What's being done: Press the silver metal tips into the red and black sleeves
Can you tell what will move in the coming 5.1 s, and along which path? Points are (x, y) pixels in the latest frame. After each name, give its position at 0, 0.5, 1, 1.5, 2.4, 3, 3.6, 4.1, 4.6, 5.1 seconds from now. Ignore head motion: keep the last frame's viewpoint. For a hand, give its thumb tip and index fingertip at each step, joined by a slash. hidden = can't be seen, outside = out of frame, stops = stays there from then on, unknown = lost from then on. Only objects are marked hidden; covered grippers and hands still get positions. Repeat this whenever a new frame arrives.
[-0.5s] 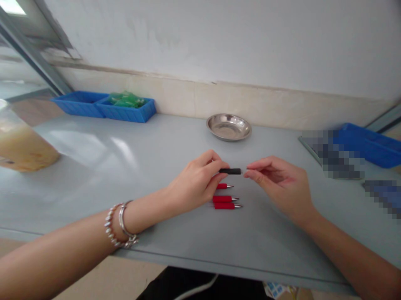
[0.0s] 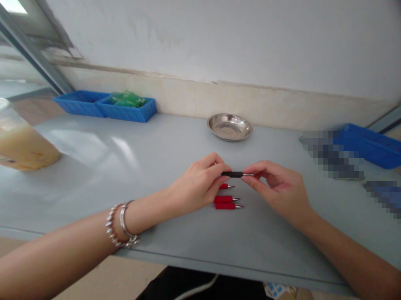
black pen sleeve: (233, 174) (234, 174) (233, 176) (232, 173) (233, 175) (219, 170) (218, 182) stops
black pen sleeve: hidden hidden hidden hidden hidden hidden (223, 173) (223, 173) (232, 171) (227, 166)
silver metal tip: (247, 174) (248, 174) (248, 177) (247, 174) (247, 176) (230, 171) (229, 182) stops
silver metal tip: (258, 177) (258, 177) (258, 177) (258, 177) (258, 177) (258, 177) (255, 177) (257, 182) (253, 168) (237, 181)
left hand: (221, 177)/(233, 174) (224, 177)/(233, 173) (225, 177)/(233, 176) (223, 175)/(232, 172) (224, 176)/(232, 173) (213, 172)/(217, 169) (216, 171)/(218, 165) (214, 172)/(218, 172) (221, 172)/(224, 172) (216, 169)/(219, 167)
right hand: (244, 179)/(244, 177) (244, 178)/(244, 179) (245, 180)/(244, 180) (243, 178)/(245, 170) (242, 179)/(245, 184) (254, 167)/(257, 164) (253, 177)/(253, 177) (259, 183)/(257, 187) (255, 170)/(254, 167) (252, 171)/(250, 172)

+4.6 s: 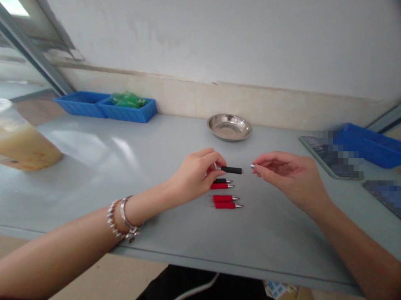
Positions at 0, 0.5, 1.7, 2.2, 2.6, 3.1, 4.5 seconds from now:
silver metal tip: (253, 167) (237, 180) (247, 172) (247, 172) stops
right hand: (254, 169)/(254, 167) (252, 170)/(250, 171) (244, 176)/(246, 173) (243, 176)/(244, 175) (242, 177)/(244, 167) (243, 174)/(244, 176) (245, 175)/(250, 186)

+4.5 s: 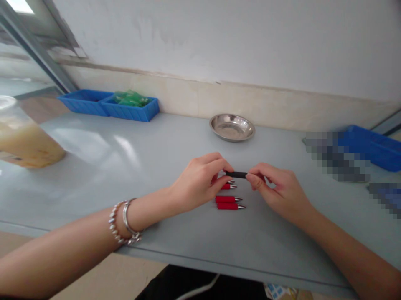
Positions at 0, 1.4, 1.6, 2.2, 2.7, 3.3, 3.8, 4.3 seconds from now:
black pen sleeve: (236, 174) (222, 177) stops
red pen sleeve: (226, 199) (226, 199) (224, 198) (224, 192) stops
red pen sleeve: (227, 206) (227, 206) (227, 206) (226, 197) (227, 199) (237, 176) stops
silver metal tip: (248, 176) (230, 177) stops
silver metal tip: (242, 207) (242, 207) (242, 207) (239, 198) (241, 200) (249, 177) stops
silver metal tip: (239, 199) (239, 199) (236, 196) (234, 191) stops
left hand: (227, 178)/(232, 176) (222, 171)/(222, 174) (222, 172)/(222, 175) (227, 178)/(228, 175) (230, 180)/(231, 177) (232, 178)/(234, 178) stops
right hand: (248, 176)/(252, 187) (237, 206)/(242, 202) (236, 213)/(240, 208) (234, 201)/(239, 203) (236, 203)/(241, 205) (247, 177)/(247, 189) (243, 181)/(246, 181) (242, 187)/(245, 178)

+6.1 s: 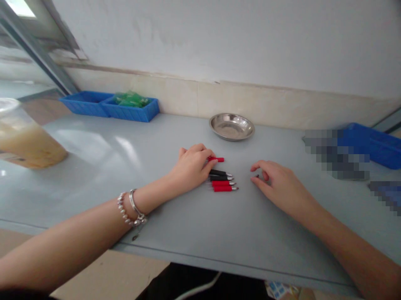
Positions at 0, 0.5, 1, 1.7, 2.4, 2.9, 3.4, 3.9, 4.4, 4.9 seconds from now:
red pen sleeve: (222, 189) (222, 189) (222, 189) (222, 189) (223, 190) (232, 177) (233, 174) stops
red pen sleeve: (217, 159) (220, 168) (222, 170) (222, 170) (222, 170) hidden hidden hidden hidden hidden
silver metal tip: (235, 188) (235, 188) (235, 188) (234, 188) (236, 190) (244, 177) (244, 176) stops
left hand: (217, 161)/(215, 162) (215, 165)/(217, 165) (219, 166)/(218, 170) (219, 167)/(218, 170) (220, 167)/(220, 169) (232, 172)/(228, 173) (232, 178)/(233, 177) (233, 177)/(234, 177) (232, 174)/(231, 176) (233, 173)/(231, 175)
right hand: (254, 177)/(251, 173) (235, 212)/(235, 204) (236, 202)/(230, 195) (235, 194)/(230, 189) (237, 190)/(235, 192) (242, 181)/(241, 180) (243, 176)/(243, 183) (245, 177)/(244, 184) (241, 180)/(244, 175) (243, 179)/(245, 172)

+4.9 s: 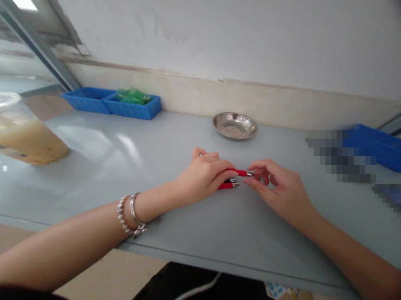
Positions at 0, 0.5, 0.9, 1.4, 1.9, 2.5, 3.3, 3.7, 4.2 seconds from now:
left hand: (236, 172)/(234, 175) (235, 174)/(234, 177) (236, 175)/(235, 177) (237, 178)/(236, 178) (237, 176)/(235, 178) (237, 177)/(235, 179) (237, 179)/(233, 182) stops
right hand: (246, 179)/(248, 172) (247, 176)/(244, 179) (247, 176)/(244, 181) (246, 179)/(246, 181) (246, 182)/(251, 181) (247, 182)/(249, 184) (247, 181)/(248, 183) (252, 175)/(252, 180) (249, 183)/(249, 188)

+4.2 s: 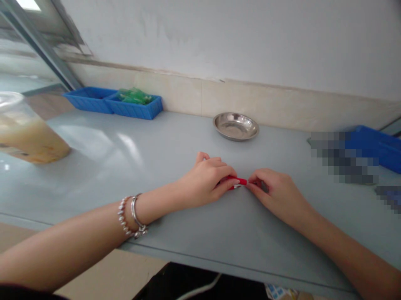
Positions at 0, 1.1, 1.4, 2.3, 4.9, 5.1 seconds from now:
red pen sleeve: (231, 187) (231, 187) (229, 189) (237, 294) hidden (264, 276)
red pen sleeve: (240, 181) (227, 172) (227, 172) (231, 168) (222, 168) (222, 168)
left hand: (237, 182)/(235, 184) (234, 176)/(231, 178) (234, 176)/(230, 178) (227, 169)/(227, 167) (218, 160)/(221, 161) (219, 160)/(220, 163)

